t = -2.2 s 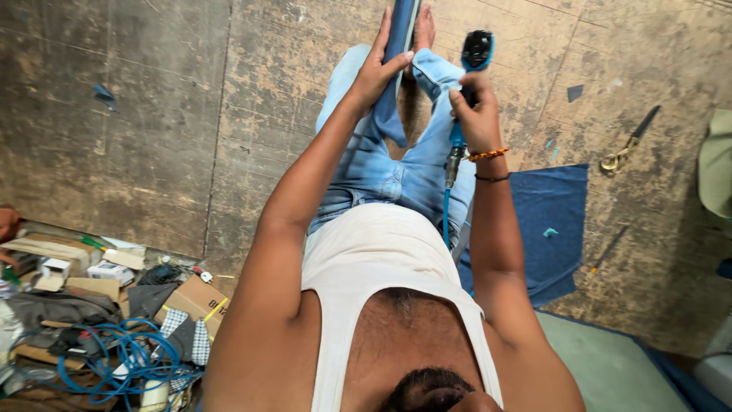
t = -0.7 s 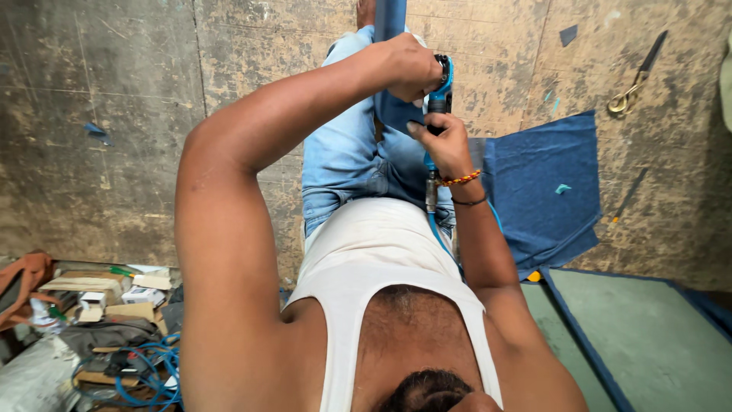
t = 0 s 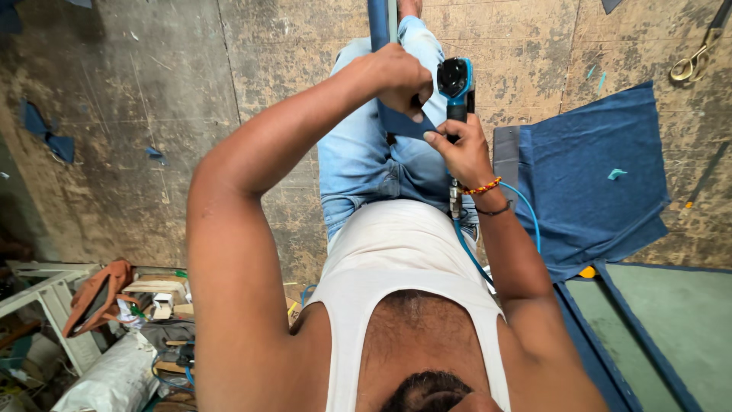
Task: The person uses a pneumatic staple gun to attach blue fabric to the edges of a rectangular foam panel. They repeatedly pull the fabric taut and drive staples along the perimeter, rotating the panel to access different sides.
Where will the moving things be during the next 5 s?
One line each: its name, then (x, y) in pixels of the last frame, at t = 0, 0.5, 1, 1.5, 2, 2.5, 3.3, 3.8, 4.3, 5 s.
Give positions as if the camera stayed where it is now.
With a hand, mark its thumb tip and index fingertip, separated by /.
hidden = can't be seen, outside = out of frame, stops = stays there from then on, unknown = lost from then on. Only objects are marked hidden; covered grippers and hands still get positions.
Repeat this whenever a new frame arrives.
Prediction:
blue pneumatic staple gun: (456, 97) (476, 90) (445, 56) (480, 99) (446, 137) (423, 132) (499, 75) (425, 46) (413, 51) (390, 48)
green foam panel covered in blue fabric: (383, 29) (381, 19) (377, 24) (372, 35) (372, 30) (372, 32) (386, 38) (387, 26) (380, 35) (367, 32)
left hand: (412, 123)/(416, 106) (429, 133)/(402, 107) (402, 121)/(404, 100) (377, 112)/(379, 96) (377, 100)/(380, 92) (376, 88)/(378, 89) (402, 116)/(357, 62) (397, 107)/(373, 63) (379, 112)/(368, 67) (375, 109)/(349, 72)
right hand: (427, 139)/(438, 136) (440, 129)/(450, 125) (413, 99)/(423, 92) (470, 128)/(495, 97) (444, 145)/(427, 139) (419, 143)/(409, 140) (468, 93)/(473, 92) (396, 66)/(401, 90) (389, 79)/(393, 94) (371, 77)/(377, 90)

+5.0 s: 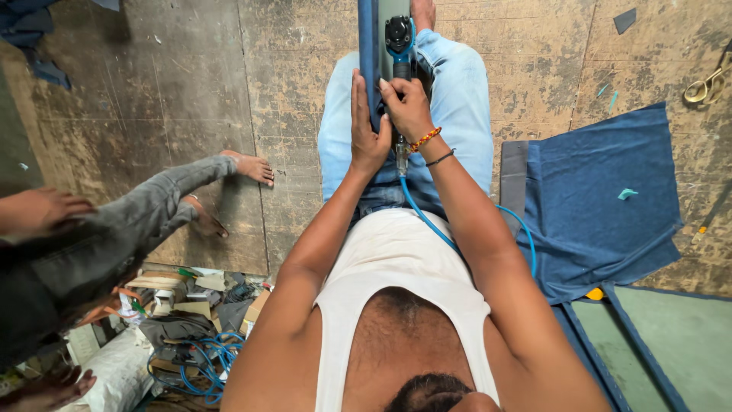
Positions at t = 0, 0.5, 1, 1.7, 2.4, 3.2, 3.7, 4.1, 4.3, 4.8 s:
blue pneumatic staple gun: (400, 57) (385, 46) (381, 44) (382, 49) (385, 48) (383, 39) (393, 45) (374, 51) (366, 32) (368, 53)
green foam panel covered in blue fabric: (377, 40) (361, 44) outside outside outside outside outside outside outside outside
left hand: (383, 115)/(358, 78) (369, 90)/(342, 77) (365, 84)/(343, 73) (369, 73)/(339, 52) (371, 81)/(346, 71) (351, 71)/(334, 66) (331, 56)/(310, 50) (328, 64)/(302, 51) (323, 51)/(297, 48) (326, 44)/(300, 40)
right hand: (381, 84)/(386, 97) (368, 81)/(375, 93) (365, 77)/(364, 83) (363, 68)/(357, 75) (367, 71)/(361, 77) (389, 83)/(388, 54) (401, 70)/(396, 55) (387, 71)/(384, 60) (381, 54)/(372, 40) (383, 68)/(378, 51)

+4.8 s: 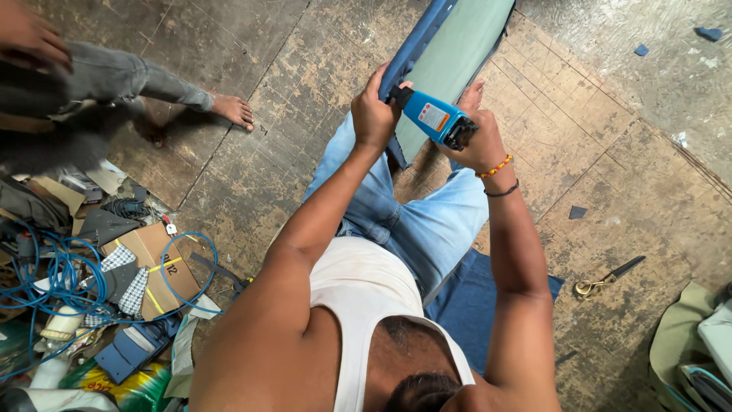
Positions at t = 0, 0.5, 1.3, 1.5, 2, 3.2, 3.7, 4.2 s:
blue pneumatic staple gun: (435, 118) (480, 117) (431, 130) (456, 113) (530, 182) (559, 211) (534, 186) (534, 155)
green foam panel covered in blue fabric: (450, 51) (448, 59) (459, 46) (458, 44) (479, 31) hidden (437, 74) (459, 50)
left hand: (408, 83)/(389, 62) (400, 91)/(390, 51) (411, 90)/(390, 55) (404, 92)/(386, 53) (417, 84)/(434, 4) unknown
right hand: (436, 137)/(443, 123) (475, 141)/(486, 140) (445, 143)/(441, 114) (458, 136)/(468, 107) (504, 199)/(538, 189) (503, 212)/(521, 207) (475, 192)/(506, 176) (464, 154)/(510, 135)

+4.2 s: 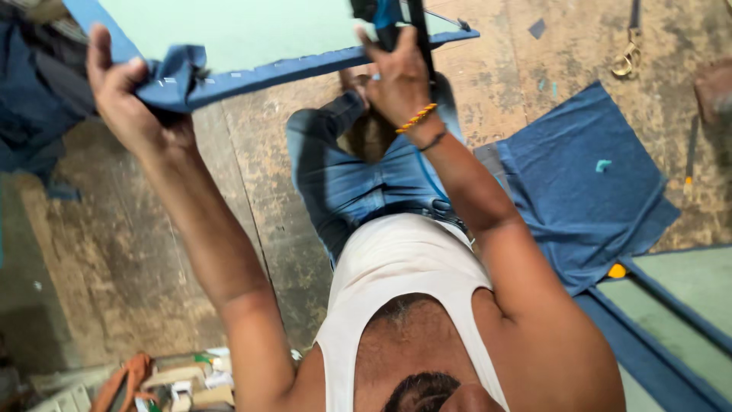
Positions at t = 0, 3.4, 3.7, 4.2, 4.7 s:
blue pneumatic staple gun: (391, 23) (501, 75) (517, 91) (478, 113) (442, 132)
green foam panel covered in blue fabric: (263, 29) (404, 90) (421, 93) (420, 96) (414, 113)
left hand: (136, 67)/(94, 22) (428, 129)/(409, 146) (457, 128)/(432, 145) (442, 119)/(422, 136) (421, 117)/(409, 137)
right hand: (358, 79)/(360, 32) (497, 74)/(495, 68) (496, 87)/(497, 85) unknown

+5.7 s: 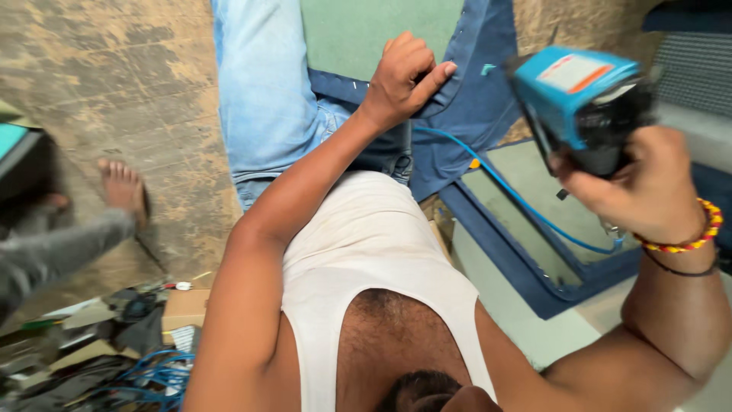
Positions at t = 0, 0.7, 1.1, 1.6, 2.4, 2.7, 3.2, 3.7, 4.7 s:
blue pneumatic staple gun: (581, 120) (503, 101) (513, 96) (569, 131) (463, 104) (544, 125) (474, 105) (452, 89) (428, 117)
green foam panel covered in blue fabric: (383, 29) (374, 46) (370, 44) (373, 54) (365, 56) (372, 53) (360, 50) (360, 50) (354, 33)
left hand: (453, 69)/(422, 77) (461, 65)/(438, 74) (459, 63)/(434, 72) (452, 87)/(437, 75) (448, 76)/(432, 69) (452, 75)/(433, 71) (444, 61)/(429, 60) (443, 68)/(429, 55) (379, 116)/(373, 83)
right hand: (564, 167)/(580, 141) (505, 146)/(520, 125) (515, 142)/(524, 117) (550, 175)/(558, 160) (463, 152)/(485, 126) (518, 163)/(524, 139) (467, 155)/(484, 125) (472, 144)/(490, 112) (419, 146)/(436, 130)

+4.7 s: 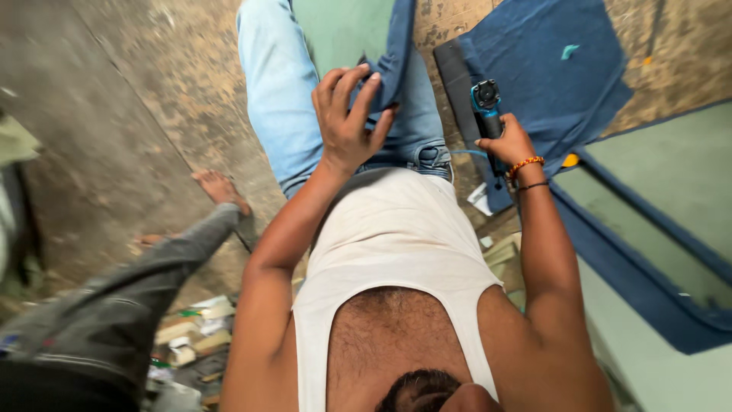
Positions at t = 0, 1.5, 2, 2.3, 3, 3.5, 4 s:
blue pneumatic staple gun: (488, 112) (452, 124) (448, 137) (453, 150) (451, 165) (452, 152) (446, 112)
green foam panel covered in blue fabric: (355, 34) (228, 20) (197, 16) (232, 34) (247, 25) (240, 3) (241, 11)
left hand: (395, 107)/(378, 75) (132, 74)/(108, 47) (126, 52)/(50, 43) (137, 47)/(82, 46) (164, 36)/(105, 31) (172, 29)/(91, 7) (190, 39)/(122, 16)
right hand: (478, 143)/(498, 124) (459, 147)/(474, 139) (457, 151)/(465, 151) (450, 167)/(466, 165) (452, 181)/(450, 184) (459, 160)/(459, 162) (447, 174)/(450, 173)

